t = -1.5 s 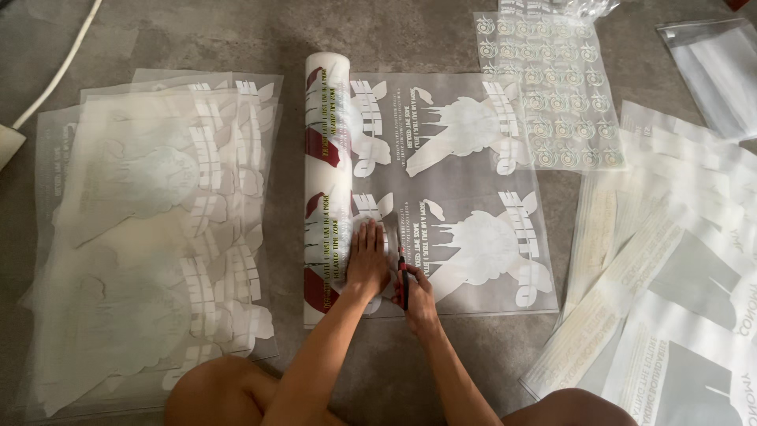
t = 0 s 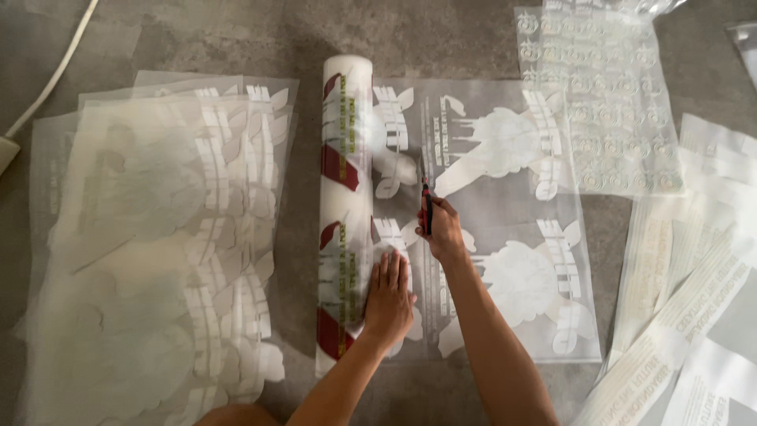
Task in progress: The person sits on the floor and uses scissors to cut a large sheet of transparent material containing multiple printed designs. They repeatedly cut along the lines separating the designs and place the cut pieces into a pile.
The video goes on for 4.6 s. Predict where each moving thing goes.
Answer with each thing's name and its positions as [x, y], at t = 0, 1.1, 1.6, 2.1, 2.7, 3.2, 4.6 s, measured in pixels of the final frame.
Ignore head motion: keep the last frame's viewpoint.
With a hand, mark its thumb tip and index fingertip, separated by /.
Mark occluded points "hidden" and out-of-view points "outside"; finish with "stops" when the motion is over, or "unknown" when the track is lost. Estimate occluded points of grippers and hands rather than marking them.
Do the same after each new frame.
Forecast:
red and black scissors: [426, 201] [419, 118] [424, 108] [597, 278] [537, 333] [519, 321] [214, 328]
transparent sheet with two printed designs: [509, 219] [509, 219] [509, 219] [509, 219] [488, 234] [527, 232] [191, 231]
left hand: [414, 294]/[405, 259] [413, 290]/[402, 251] [411, 286]/[399, 249] [446, 317]/[442, 289] [467, 352]/[420, 328] [508, 355]/[496, 312] [93, 359]/[75, 339]
right hand: [424, 199]/[423, 200] [424, 126]/[418, 123] [421, 111]/[421, 117] [596, 273]/[581, 271] [536, 331]/[538, 328] [514, 339]/[523, 331] [227, 340]/[223, 319]

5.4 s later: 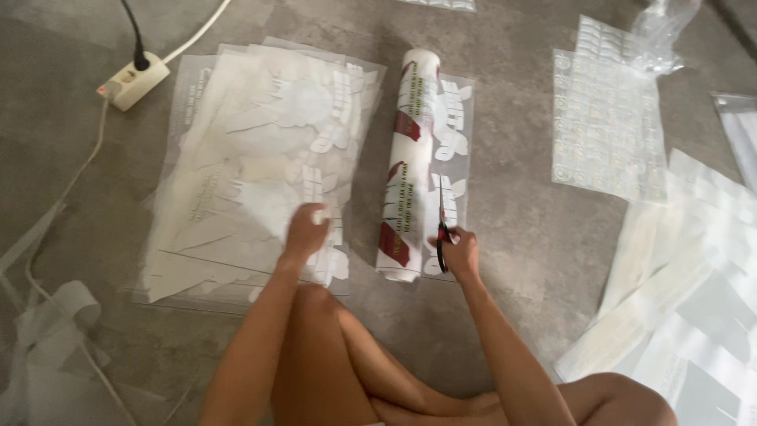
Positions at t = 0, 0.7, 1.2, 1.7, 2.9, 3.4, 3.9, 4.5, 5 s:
red and black scissors: [444, 234] [464, 249] [549, 271] [551, 266] [579, 267] [529, 308] [474, 333] [457, 314] [459, 316]
roll of printed transparent film: [409, 163] [417, 157] [499, 174] [502, 181] [413, 146] [404, 156] stops
transparent sheet with two printed designs: [274, 178] [270, 161] stops
left hand: [327, 221]/[325, 206] [439, 248]/[409, 207] [518, 263]/[499, 220] [491, 251]/[472, 215] [418, 251]/[386, 213] [433, 259]/[422, 265] [440, 265]/[440, 271] [444, 271]/[442, 278] [449, 272]/[447, 280]
right hand: [428, 242]/[440, 234] [477, 270]/[473, 248] [555, 285]/[554, 267] [545, 275]/[550, 267] [569, 263]/[569, 268] [516, 315]/[521, 301] [475, 334]/[470, 344] [457, 318]/[447, 318] [458, 318]/[450, 320]

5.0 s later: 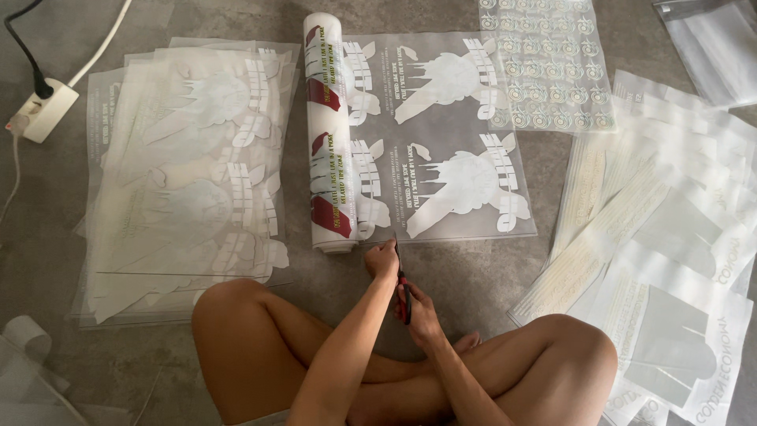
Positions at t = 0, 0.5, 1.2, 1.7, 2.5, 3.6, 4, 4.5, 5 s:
red and black scissors: [402, 284] [401, 275] [402, 244] [396, 214] [394, 184] [388, 173] [386, 152] [384, 119] [381, 86]
left hand: [393, 242]/[393, 250] [394, 241]/[394, 249] [392, 248]/[393, 254] [388, 247]/[394, 254] [393, 247]/[393, 254] [372, 174]/[367, 156] [369, 175]/[367, 156] [367, 181]/[368, 157] [368, 174]/[369, 155]
right hand: [400, 286]/[395, 290] [400, 276]/[395, 281] [400, 245]/[397, 253] [393, 214]/[391, 219] [391, 182]/[388, 186] [384, 172]/[386, 174] [383, 151]/[386, 153] [381, 118]/[382, 122] [379, 85]/[378, 93]

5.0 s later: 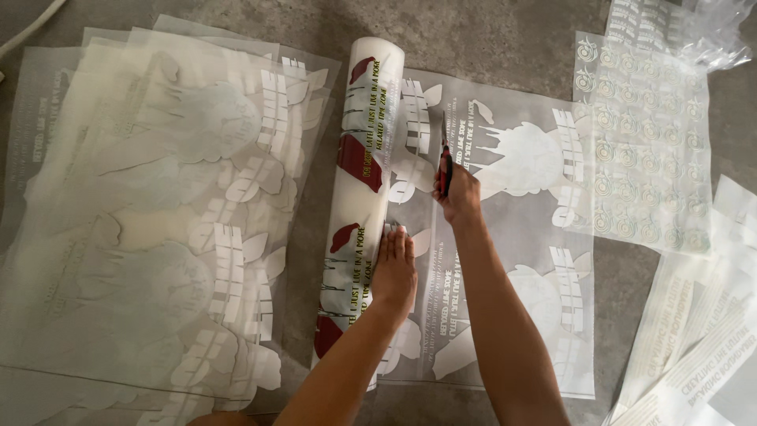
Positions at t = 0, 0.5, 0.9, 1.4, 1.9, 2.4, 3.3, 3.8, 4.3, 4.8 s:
red and black scissors: [446, 160] [449, 113] [520, 169] [566, 356] [536, 356] [456, 328] [353, 371] [391, 343] [390, 340] [549, 332]
roll of printed transparent film: [360, 201] [360, 201] [360, 201] [360, 201] [360, 201] [360, 201] [360, 201] [353, 202] [329, 196] [447, 220]
transparent sheet with two printed designs: [517, 234] [517, 234] [517, 234] [515, 231] [532, 231] [430, 188] [149, 241] [160, 221] stops
left hand: [406, 272]/[409, 243] [408, 272]/[410, 242] [410, 292]/[413, 242] [495, 375]/[448, 343] [520, 388]/[501, 352] [357, 324]/[349, 293] [112, 370]/[15, 364] [357, 363]/[348, 325] [335, 355]/[313, 302] [467, 385]/[456, 322]
right hand: [444, 158]/[440, 167] [448, 108]/[445, 120] [522, 164]/[497, 172] [558, 362]/[566, 364] [531, 369]/[541, 368] [442, 337]/[457, 329] [331, 373]/[356, 366] [382, 358]/[399, 345] [388, 350]/[391, 346] [537, 339]/[542, 336]

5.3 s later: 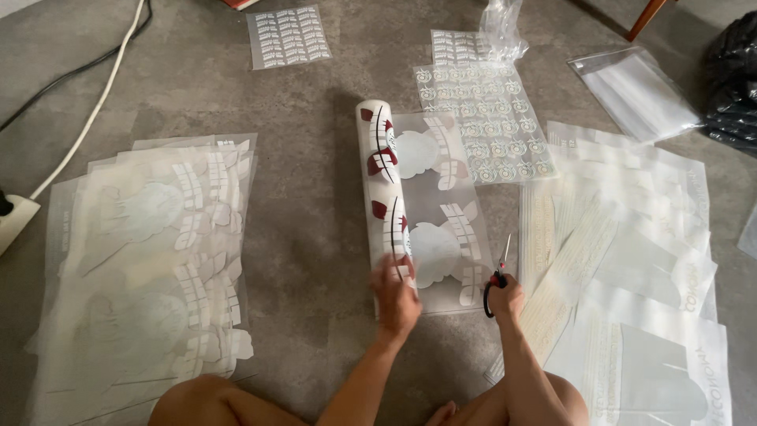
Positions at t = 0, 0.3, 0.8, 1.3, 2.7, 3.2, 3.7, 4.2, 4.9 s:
red and black scissors: [498, 277] [492, 278] [493, 261] [452, 271] [374, 379] [374, 368] [377, 363] [377, 353] [369, 323]
roll of printed transparent film: [386, 207] [376, 203] [297, 211] [264, 216] stops
left hand: [408, 287]/[407, 260] [425, 309]/[408, 276] [254, 299]/[243, 285] [281, 301]/[243, 284] [359, 314]/[361, 320] [360, 318]/[361, 330] [364, 318]/[365, 327] [363, 318]/[365, 321] [364, 322]/[366, 328]
right hand: [490, 280]/[491, 283] [487, 285]/[488, 285] [487, 269]/[492, 264] [440, 276]/[453, 267] [370, 382]/[367, 381] [368, 367]/[365, 364] [371, 365]/[371, 360] [370, 353]/[370, 349] [363, 323]/[364, 322]

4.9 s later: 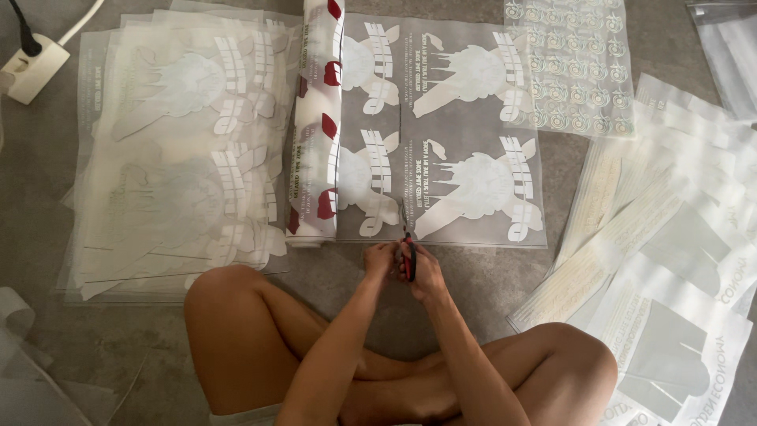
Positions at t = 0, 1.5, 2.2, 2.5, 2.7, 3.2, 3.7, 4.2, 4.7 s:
red and black scissors: [408, 246] [406, 174] [408, 169] [406, 161] [407, 152] [407, 132] [407, 115] [401, 78] [400, 49]
left hand: [400, 245]/[400, 251] [402, 244]/[402, 251] [388, 185]/[384, 171] [386, 178]/[369, 157] [387, 178]/[370, 159] [386, 178]/[370, 157] [387, 179]/[370, 157] [384, 175]/[368, 151] [385, 175]/[367, 151]
right hand: [402, 245]/[402, 245] [401, 171]/[401, 174] [402, 167]/[404, 167] [401, 158]/[404, 159] [403, 151]/[405, 151] [401, 129]/[404, 133] [402, 112]/[404, 115] [398, 86]/[396, 81] [402, 58]/[396, 53]

